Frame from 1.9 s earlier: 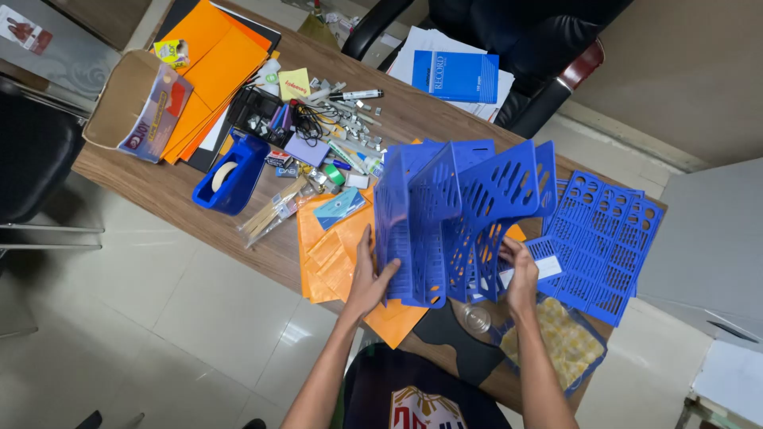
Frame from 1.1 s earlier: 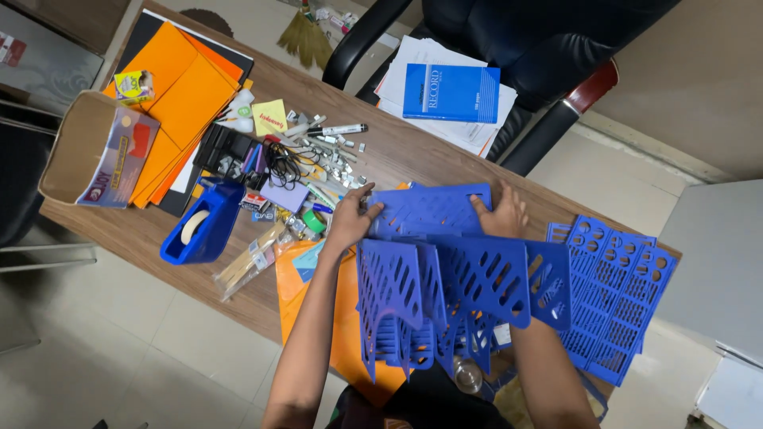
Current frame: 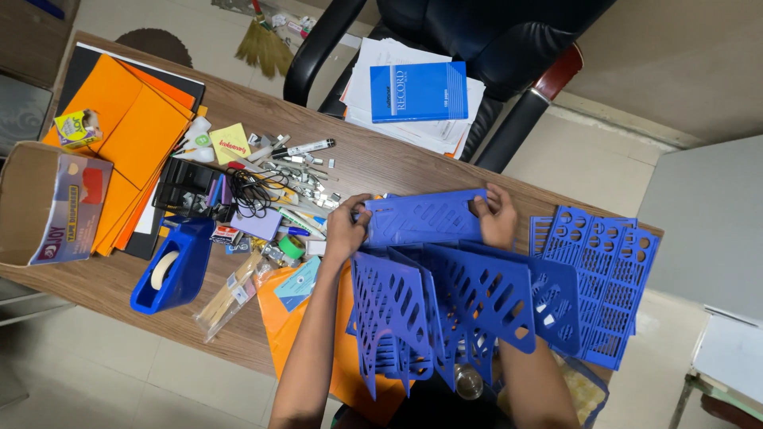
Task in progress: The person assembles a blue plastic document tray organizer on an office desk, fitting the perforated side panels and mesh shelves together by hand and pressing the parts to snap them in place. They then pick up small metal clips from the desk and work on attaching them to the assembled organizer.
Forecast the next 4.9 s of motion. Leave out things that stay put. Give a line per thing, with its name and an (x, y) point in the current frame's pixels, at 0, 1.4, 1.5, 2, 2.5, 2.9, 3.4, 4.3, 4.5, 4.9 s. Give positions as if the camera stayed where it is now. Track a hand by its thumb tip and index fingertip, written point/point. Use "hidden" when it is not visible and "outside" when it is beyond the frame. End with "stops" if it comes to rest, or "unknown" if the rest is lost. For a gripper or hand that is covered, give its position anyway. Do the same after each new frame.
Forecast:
blue tray organizer with upright dividers: (444, 290) (452, 310) (465, 315) (579, 346) (596, 353) (610, 361) (620, 364) (599, 362) stops
blue perforated divider panel: hidden hidden hidden (408, 265) (408, 265) (408, 265) (408, 265) (433, 258) (432, 258) (438, 251)
left hand: (369, 215)/(369, 196) (396, 253)/(398, 248) (412, 254)/(413, 249) (545, 270)/(542, 264) (565, 274)/(560, 269) (575, 297)/(573, 280) (551, 321)/(546, 292) (407, 330)/(392, 300) (411, 335)/(394, 300) (409, 339)/(390, 301)
right hand: (478, 197)/(489, 184) (498, 334)/(500, 322) (511, 341)/(510, 329) (628, 392)/(632, 377) (651, 404)/(662, 390) (636, 408)/(651, 396) outside (417, 370)/(445, 351) (408, 356)/(441, 339) (425, 359)/(439, 338)

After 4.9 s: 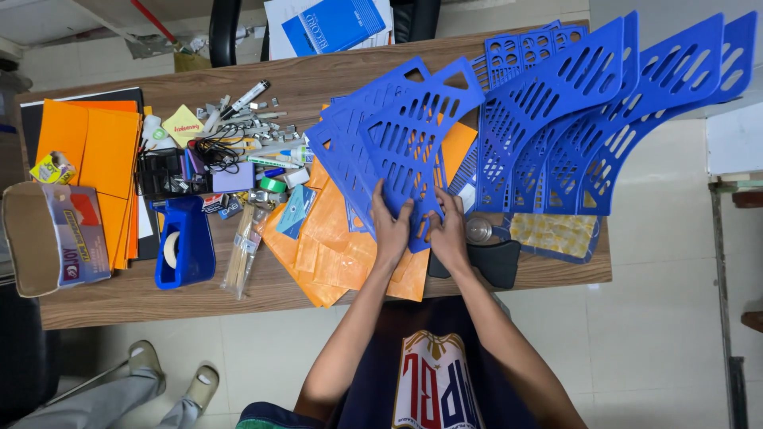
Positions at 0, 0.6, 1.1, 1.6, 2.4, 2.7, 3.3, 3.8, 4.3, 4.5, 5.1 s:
blue perforated divider panel: (414, 143) (439, 157) (529, 209) (598, 191) (603, 197) (577, 218) (389, 177) (374, 161) (371, 172) stops
left hand: (410, 201)/(380, 180) (420, 181)/(400, 163) (518, 194)/(498, 168) (579, 180)/(557, 155) (583, 180)/(571, 158) (547, 184)/(546, 173) (364, 194)/(364, 185) (378, 183)/(339, 165) (493, 209)/(489, 181) (561, 219)/(562, 194) (651, 214)/(656, 196)
right hand: (433, 213)/(436, 187) (472, 245)/(473, 224) (532, 249)/(534, 236) (613, 220)/(606, 211) (625, 223)/(617, 217) (591, 234)/(586, 225) (434, 225)/(445, 191) (425, 225)/(427, 199) (504, 215)/(499, 204) (571, 215)/(564, 206) (625, 208)/(621, 208)

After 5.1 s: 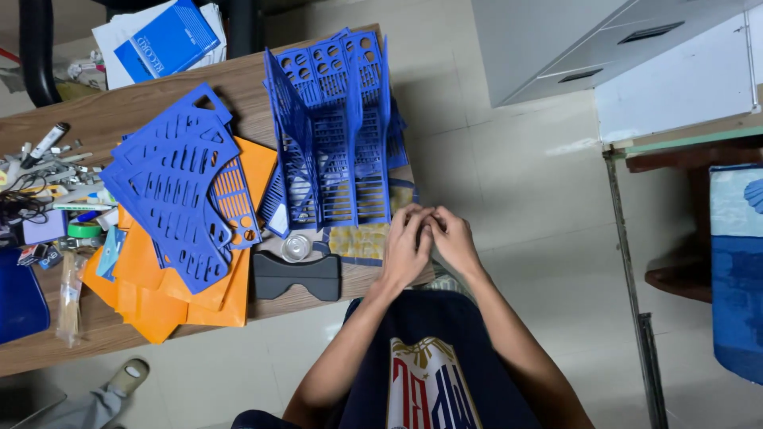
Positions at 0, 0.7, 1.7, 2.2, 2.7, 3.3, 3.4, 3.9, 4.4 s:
blue tray organizer with upright dividers: (336, 155) (340, 151) (332, 150) (326, 173) (326, 184) (331, 195) (336, 196) (342, 196) (320, 195)
large blue slotted rectangular panel: (331, 77) (331, 77) (358, 100) (364, 102) (354, 83) (338, 91) (336, 90) (338, 93) (337, 48)
left hand: (425, 227)/(428, 209) (408, 193)/(411, 160) (398, 216)/(397, 173) (394, 234)/(396, 197) (395, 251)/(401, 219) stops
right hand: (429, 217)/(429, 217) (409, 173)/(419, 158) (424, 159)/(426, 152) (424, 141)/(422, 137) (422, 105)/(420, 101) (405, 102)/(411, 91) (407, 104)/(412, 95) (414, 107)/(412, 103) (420, 78)/(419, 70)

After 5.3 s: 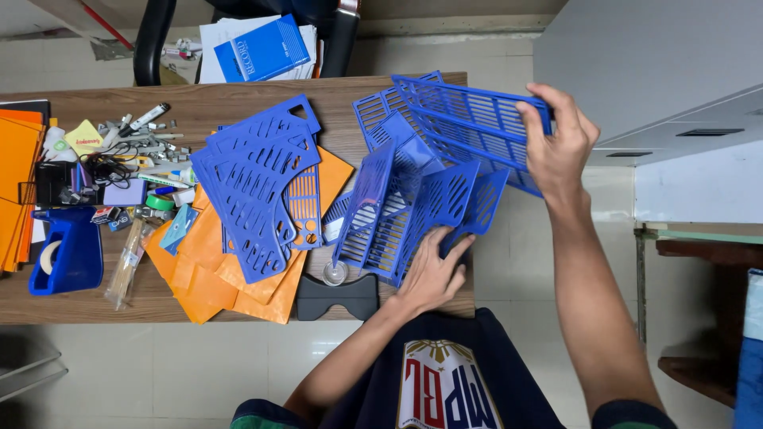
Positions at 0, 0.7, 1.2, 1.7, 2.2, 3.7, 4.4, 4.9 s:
blue tray organizer with upright dividers: (408, 212) (406, 218) (412, 221) (412, 221) (410, 221) (391, 220) stops
large blue slotted rectangular panel: (475, 125) (436, 131) (439, 116) (466, 89) (494, 52) (494, 54) (494, 54) (494, 64)
left hand: (458, 270)/(470, 238) (386, 150)/(361, 104) (373, 115)/(364, 111) (371, 94)/(366, 105) (393, 149)/(366, 111) (355, 147)/(357, 128) stops
right hand: (531, 99)/(538, 88) (402, 102)/(403, 72) (406, 111)/(414, 67) (502, 132)/(507, 114) (515, 117)/(516, 111) (503, 117)/(515, 110) (503, 116)/(517, 105) (499, 121)/(516, 108)

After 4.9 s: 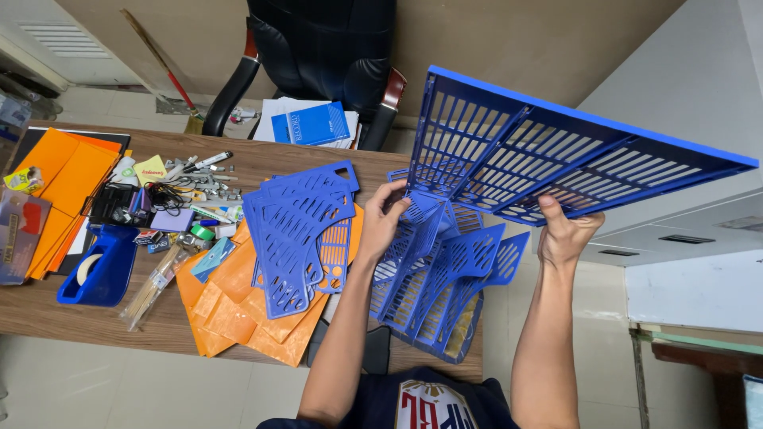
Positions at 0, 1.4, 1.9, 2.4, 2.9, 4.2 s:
large blue slotted rectangular panel: (542, 153) (525, 147) (525, 146) (518, 142) (515, 155) (508, 149)
left hand: (408, 199)/(411, 183) (453, 239)/(447, 215) (443, 231)/(447, 209) stops
right hand: (544, 197)/(557, 188) (531, 186)/(538, 188) (530, 188)/(534, 189) (532, 185)/(535, 183) (526, 192)/(532, 193) (523, 189)/(527, 189)

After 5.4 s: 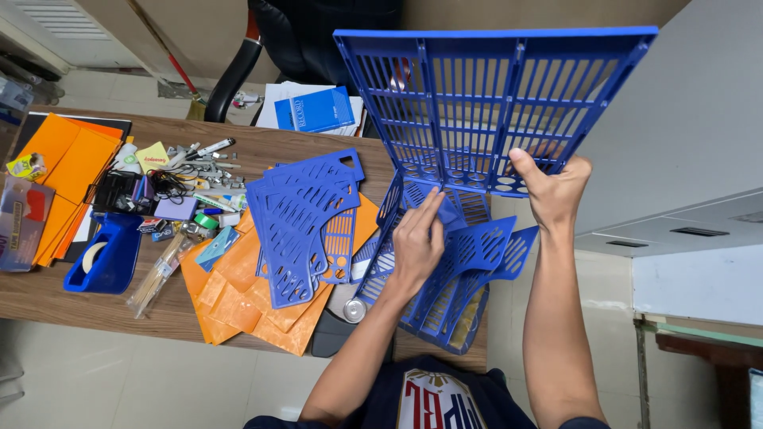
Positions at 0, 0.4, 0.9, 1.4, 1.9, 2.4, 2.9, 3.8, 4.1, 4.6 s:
large blue slotted rectangular panel: (477, 107) (489, 118) (511, 118) (492, 125) (495, 117) (477, 121) (473, 120) (465, 124) (451, 116) (454, 122)
left hand: (435, 216)/(440, 194) (434, 217)/(440, 194) (434, 217)/(439, 193) (432, 212)/(436, 190) (430, 212)/(435, 187) (429, 214)/(437, 187) (431, 209)/(440, 199) (515, 256)/(515, 246) (486, 239)/(487, 233) (479, 232)/(481, 225)
right hand: (515, 149)/(519, 155) (520, 159)/(523, 162) (525, 168)/(529, 166) (515, 170)/(520, 175) (515, 167)/(519, 169) (507, 168)/(515, 174) (501, 171)/(510, 178) (506, 163)/(510, 165) (494, 157)/(501, 157) (497, 161)/(504, 161)

